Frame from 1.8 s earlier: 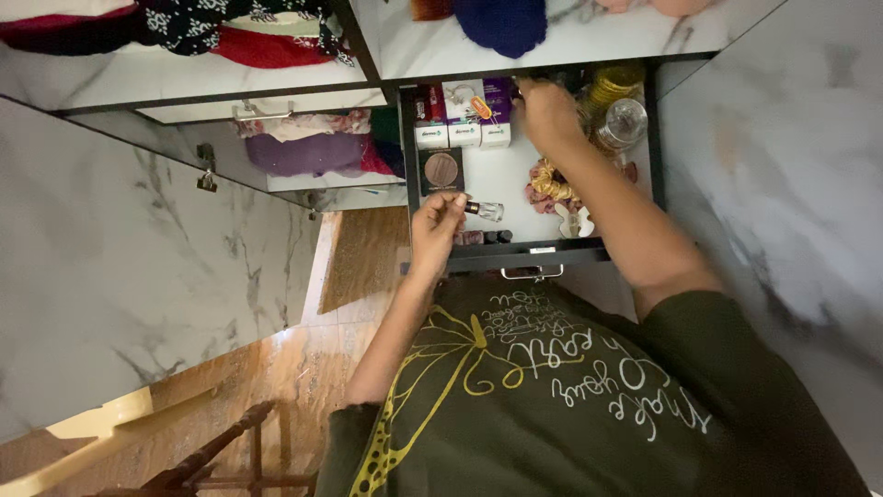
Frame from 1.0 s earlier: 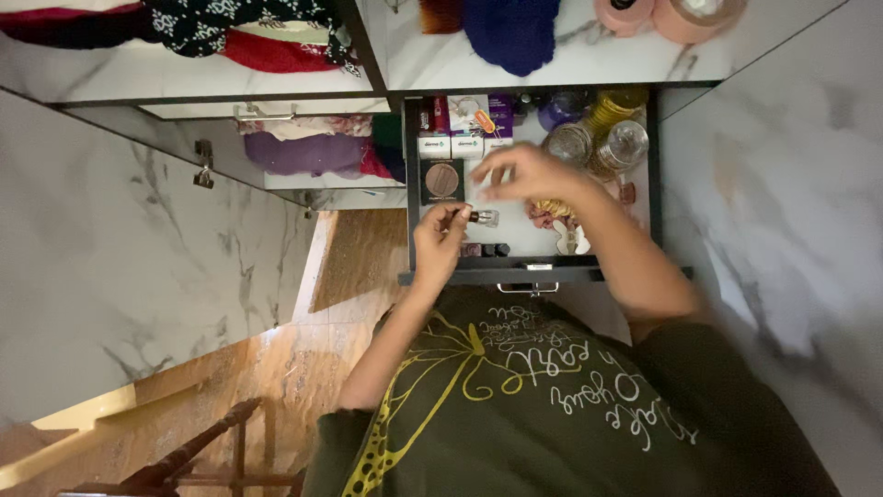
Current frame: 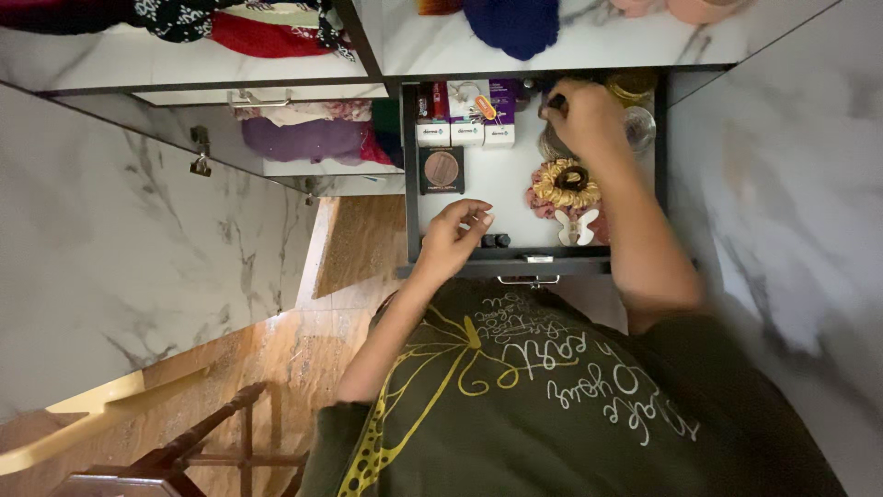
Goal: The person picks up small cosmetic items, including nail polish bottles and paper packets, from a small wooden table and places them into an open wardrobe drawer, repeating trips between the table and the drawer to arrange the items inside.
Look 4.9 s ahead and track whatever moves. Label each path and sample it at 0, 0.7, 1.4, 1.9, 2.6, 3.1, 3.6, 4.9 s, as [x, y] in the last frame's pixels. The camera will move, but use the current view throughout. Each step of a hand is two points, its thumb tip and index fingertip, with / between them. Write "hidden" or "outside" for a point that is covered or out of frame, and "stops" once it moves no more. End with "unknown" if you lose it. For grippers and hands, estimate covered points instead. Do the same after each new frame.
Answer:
clear nail polish bottle with dark cap: [556, 102] [548, 104] [608, 118] [609, 121] [607, 119] [608, 116] [607, 118] hidden
thin metal bangle: [546, 142] [546, 142] [546, 142] [567, 141] hidden hidden hidden hidden
left hand: [489, 219]/[487, 209] [485, 222]/[485, 212] [530, 162]/[527, 134] [528, 140]/[525, 141] [554, 156]/[549, 145] [553, 146]/[560, 135] [572, 159]/[573, 145] [478, 234]/[471, 215]
right hand: [542, 117]/[551, 104] [539, 110]/[545, 99] [592, 123]/[605, 106] [595, 124]/[608, 114] [594, 120]/[609, 113] [595, 117]/[611, 114] [594, 120]/[609, 111] [544, 91]/[544, 88]

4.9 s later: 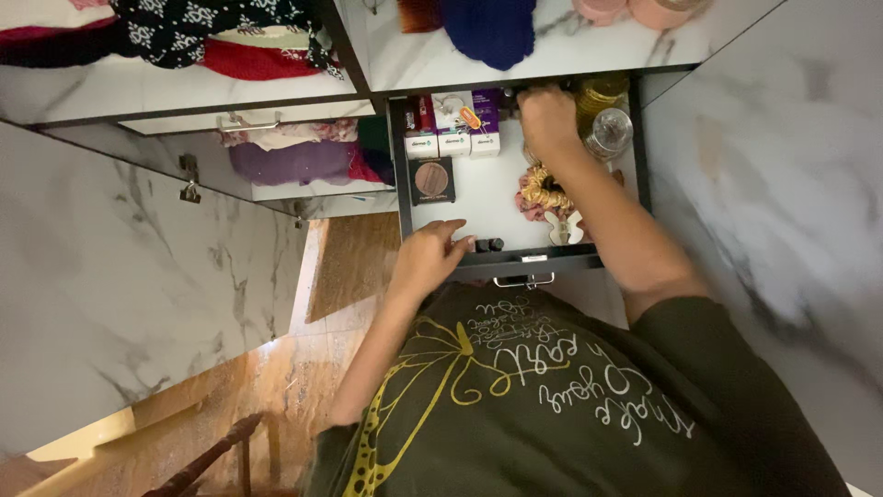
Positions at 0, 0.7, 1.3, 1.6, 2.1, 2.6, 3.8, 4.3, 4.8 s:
left hand: [470, 241]/[462, 223] [463, 235]/[453, 220] [457, 209]/[447, 197] [382, 243]/[364, 233] [356, 431]/[347, 429] outside outside outside outside
right hand: [523, 102]/[522, 100] [521, 104]/[520, 100] [487, 190]/[487, 186] [436, 276]/[432, 268] [351, 386]/[345, 386] outside outside outside outside

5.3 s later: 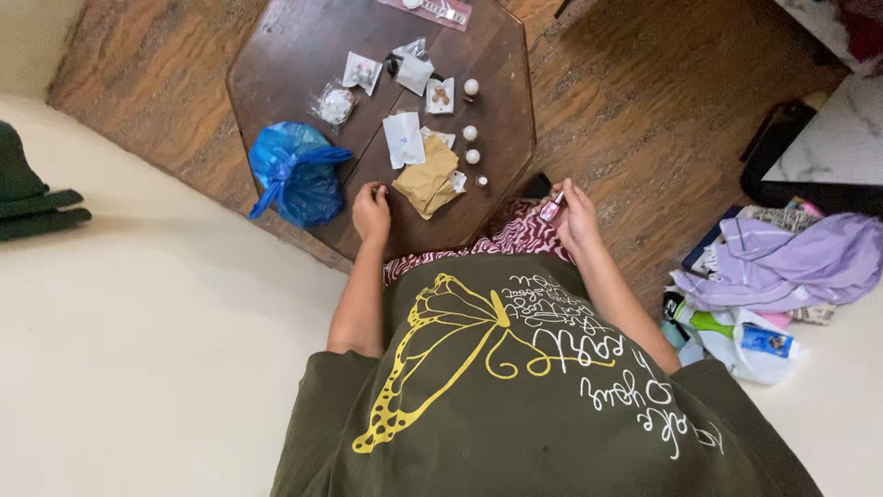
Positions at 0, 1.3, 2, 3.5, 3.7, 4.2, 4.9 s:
red nail polish bottle with metallic cap: [552, 208] [775, 217] outside outside outside outside hidden
red nail polish bottle with metallic cap: hidden [783, 175] outside outside outside outside hidden
left hand: [384, 171]/[379, 168] [751, 165]/[743, 169] outside outside outside outside outside
right hand: [568, 165]/[553, 175] [784, 199]/[791, 186] outside outside outside outside outside

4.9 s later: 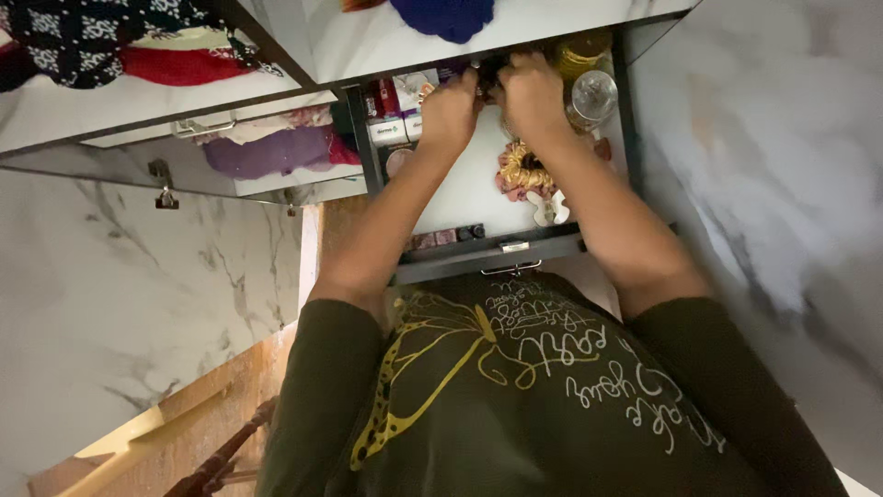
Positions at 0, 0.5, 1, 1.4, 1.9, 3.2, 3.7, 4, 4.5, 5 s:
small clear nail polish bottle with white cap: hidden hidden hidden hidden outside outside outside outside outside [290, 477]
maroon nail polish bottle with white cap: hidden hidden hidden hidden outside outside outside outside outside [349, 461]
left hand: [485, 96]/[475, 69] [486, 104]/[472, 86] [438, 232]/[421, 227] [374, 352]/[372, 356] [364, 479]/[373, 477] outside outside outside outside [272, 480]/[284, 482]
right hand: [489, 89]/[500, 79] [488, 95]/[497, 73] [491, 89]/[501, 71] [362, 326]/[347, 315] [333, 451]/[321, 443] outside outside outside outside [352, 467]/[350, 451]

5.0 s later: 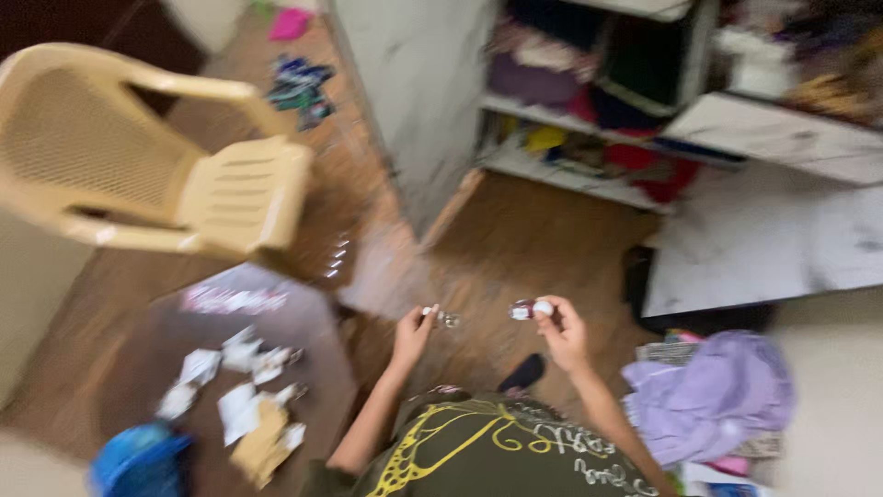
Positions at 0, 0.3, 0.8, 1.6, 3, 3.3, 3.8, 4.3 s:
small clear nail polish bottle with white cap: [441, 318] [562, 307] [670, 259] [762, 105] [730, 125] [729, 118] hidden hidden
maroon nail polish bottle with white cap: [531, 309] [634, 311] [740, 297] [809, 120] [753, 113] [751, 113] hidden hidden
left hand: [439, 303]/[436, 318] [566, 302]/[550, 311] [672, 259]/[673, 254] [774, 107]/[761, 104] [731, 131]/[735, 117] [738, 121]/[738, 109] [735, 114]/[742, 101] [731, 116]/[737, 99]
right hand: [537, 312]/[539, 299] [648, 316]/[650, 303] [760, 304]/[754, 294] [800, 128]/[815, 110] [756, 121]/[761, 112] [754, 118]/[760, 111] [760, 104]/[758, 104] [754, 114]/[761, 102]

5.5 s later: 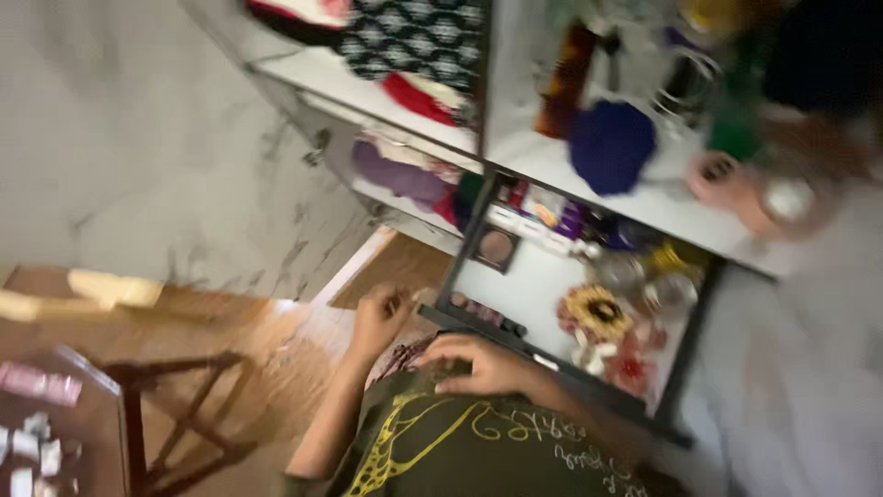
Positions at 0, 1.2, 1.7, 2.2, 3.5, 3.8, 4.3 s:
brown nail polish bottle with white cap: hidden [37, 477] [37, 477] hidden [244, 382] [336, 419] [394, 437]
dark red nail polish bottle with white cap: hidden [51, 436] [51, 436] [76, 414] [323, 382] [407, 434] [465, 468]
left hand: [416, 301]/[409, 298] outside [65, 467]/[41, 480] [67, 445]/[61, 458] [235, 384]/[243, 374] [330, 419]/[335, 410] [387, 442]/[396, 426]
right hand: [435, 390]/[420, 367] [172, 437]/[169, 430] [43, 465]/[8, 456] [68, 418]/[62, 419] [324, 389]/[331, 371] [408, 443]/[420, 428] [462, 482]/[480, 470]

